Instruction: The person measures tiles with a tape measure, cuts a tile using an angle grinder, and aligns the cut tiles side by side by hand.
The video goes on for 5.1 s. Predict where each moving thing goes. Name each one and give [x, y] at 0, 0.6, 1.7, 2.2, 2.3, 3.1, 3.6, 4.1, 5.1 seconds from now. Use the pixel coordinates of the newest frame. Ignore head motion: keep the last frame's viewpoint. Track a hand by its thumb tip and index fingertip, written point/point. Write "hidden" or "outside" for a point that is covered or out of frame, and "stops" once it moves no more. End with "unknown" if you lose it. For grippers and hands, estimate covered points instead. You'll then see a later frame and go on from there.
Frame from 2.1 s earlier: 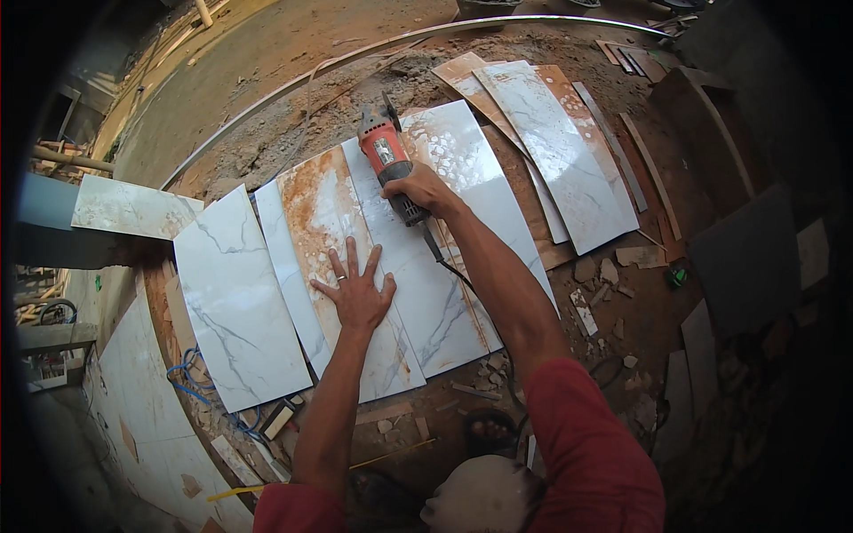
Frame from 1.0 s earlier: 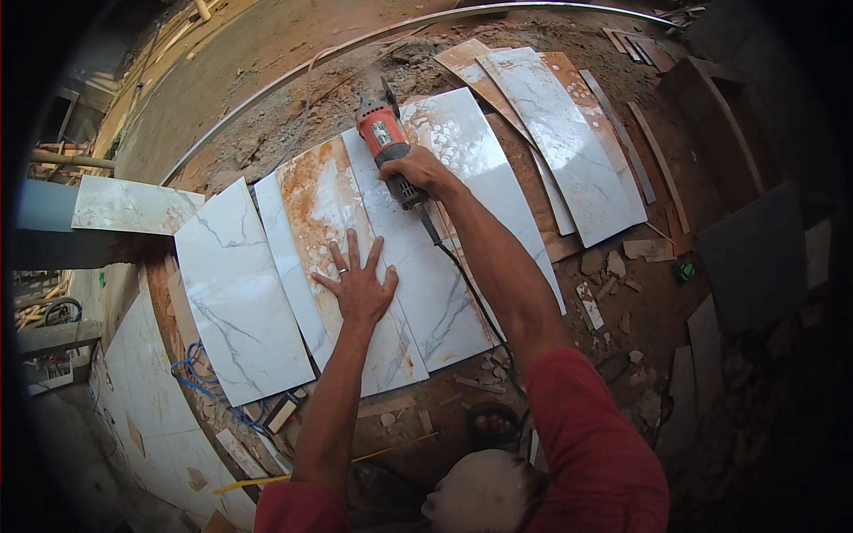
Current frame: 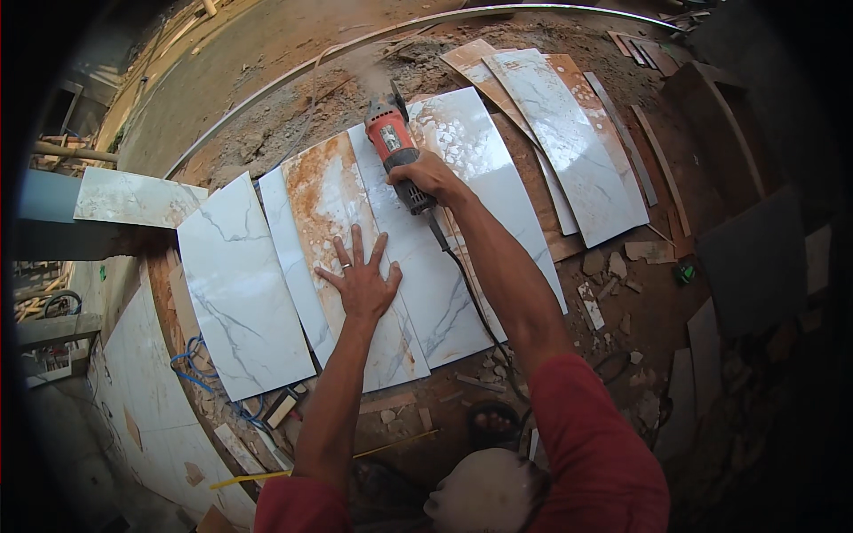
red angle grinder: [395, 143] [397, 145] [399, 152] [401, 164] [402, 161] [402, 162] [404, 167] [406, 174] [409, 177]
right hand: [392, 180]/[401, 177] [393, 185]/[404, 182] [396, 189]/[405, 188] [398, 204]/[407, 195] [398, 202]/[407, 196] [399, 202]/[409, 198] [402, 209]/[411, 200] [405, 216]/[414, 207] [408, 219]/[417, 212]

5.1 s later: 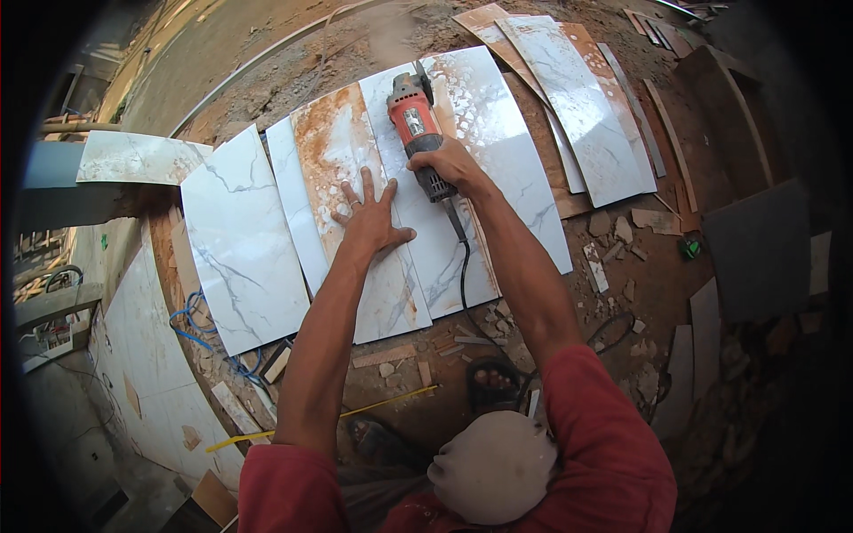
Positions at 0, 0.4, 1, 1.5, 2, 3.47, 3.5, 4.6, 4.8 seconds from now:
red angle grinder: [417, 127] [419, 131] [422, 140] [424, 147] [424, 150] [428, 156] [427, 157] [432, 166] [433, 177]

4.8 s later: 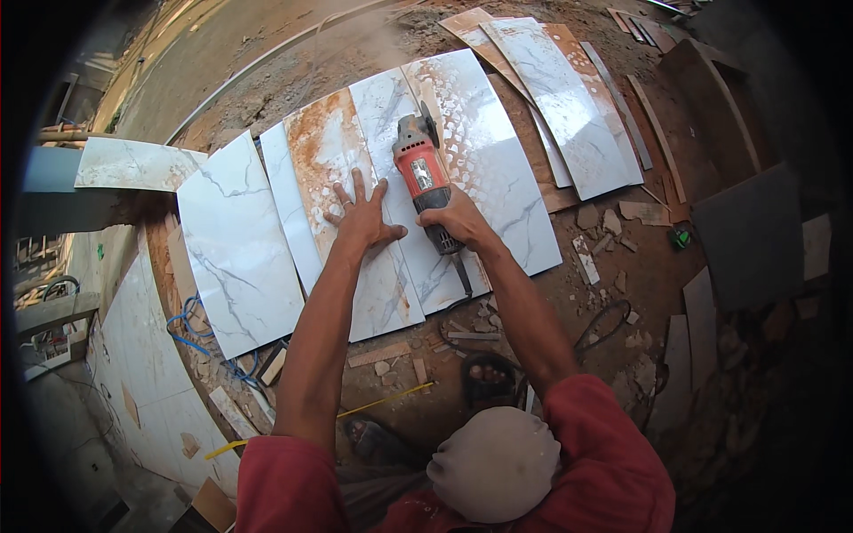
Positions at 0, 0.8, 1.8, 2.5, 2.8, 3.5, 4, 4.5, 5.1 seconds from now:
red angle grinder: [422, 176] [426, 184] hidden [433, 198] [438, 208] [439, 207] [440, 211] [441, 218] [446, 224]

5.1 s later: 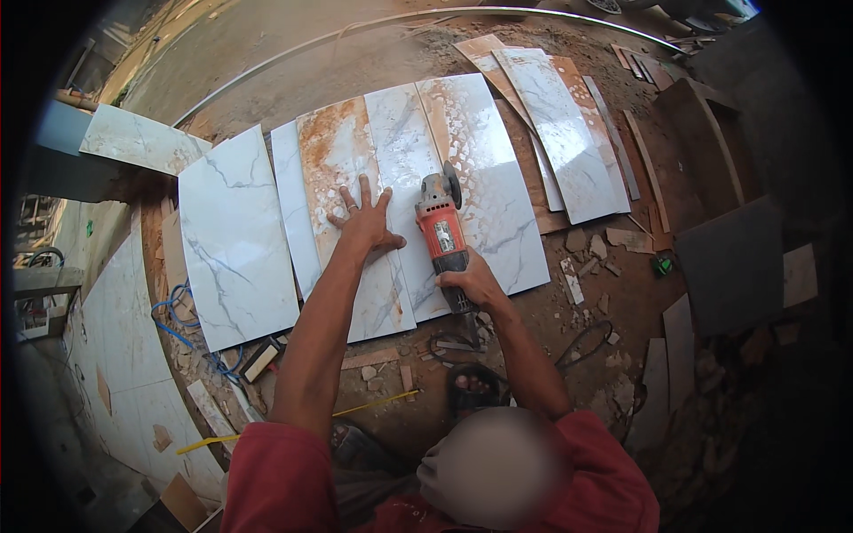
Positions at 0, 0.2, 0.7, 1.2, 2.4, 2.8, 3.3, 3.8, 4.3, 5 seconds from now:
red angle grinder: [444, 237] [445, 241] [446, 246] [445, 246] [449, 264] [451, 263] [450, 265] [451, 268] [452, 273] [456, 285]
right hand: [441, 282]/[449, 257] [442, 286]/[450, 259] [443, 289]/[451, 264] [443, 292]/[451, 265] [450, 308]/[457, 282] [447, 309]/[455, 282] [448, 312]/[455, 285] [449, 315]/[456, 286] [450, 317]/[458, 289] [453, 330]/[462, 297]

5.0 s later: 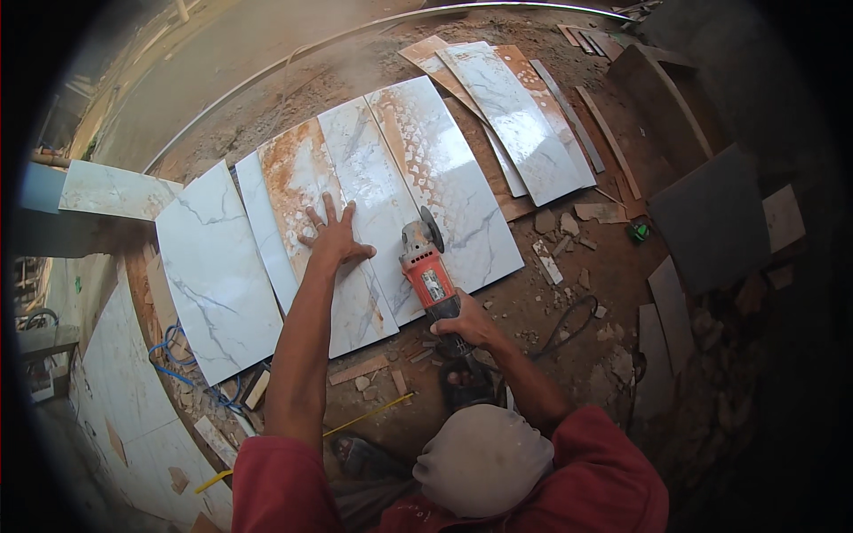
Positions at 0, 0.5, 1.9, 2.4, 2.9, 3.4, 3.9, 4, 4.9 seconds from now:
red angle grinder: [432, 284] [432, 286] [433, 291] [436, 296] [442, 301] [443, 306] [443, 312] [446, 314] [450, 320]
right hand: [435, 328]/[441, 295] [436, 331]/[442, 299] [440, 337]/[445, 309] [442, 340]/[447, 312] [446, 346]/[450, 314] [447, 351]/[450, 320] [450, 356]/[450, 322] [452, 357]/[452, 323] [453, 363]/[455, 330]

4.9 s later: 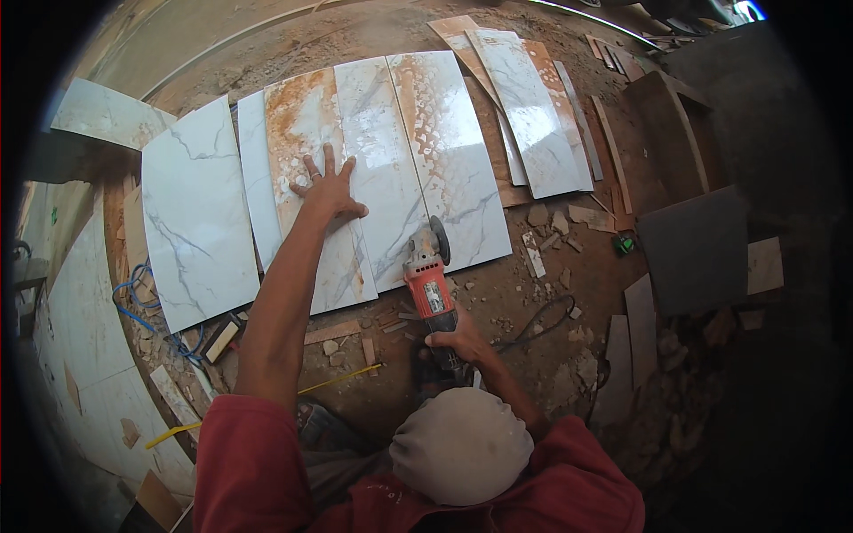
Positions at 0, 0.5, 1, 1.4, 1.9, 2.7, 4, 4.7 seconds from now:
red angle grinder: [432, 294] [433, 294] [431, 298] [434, 301] [434, 304] [436, 312] [519, 283] [596, 268]
right hand: [430, 338]/[435, 305] [431, 340]/[435, 308] [431, 344]/[435, 306] [433, 347]/[437, 311] [433, 349]/[438, 312] [435, 357]/[440, 324] [499, 324]/[511, 288] [569, 287]/[601, 282]

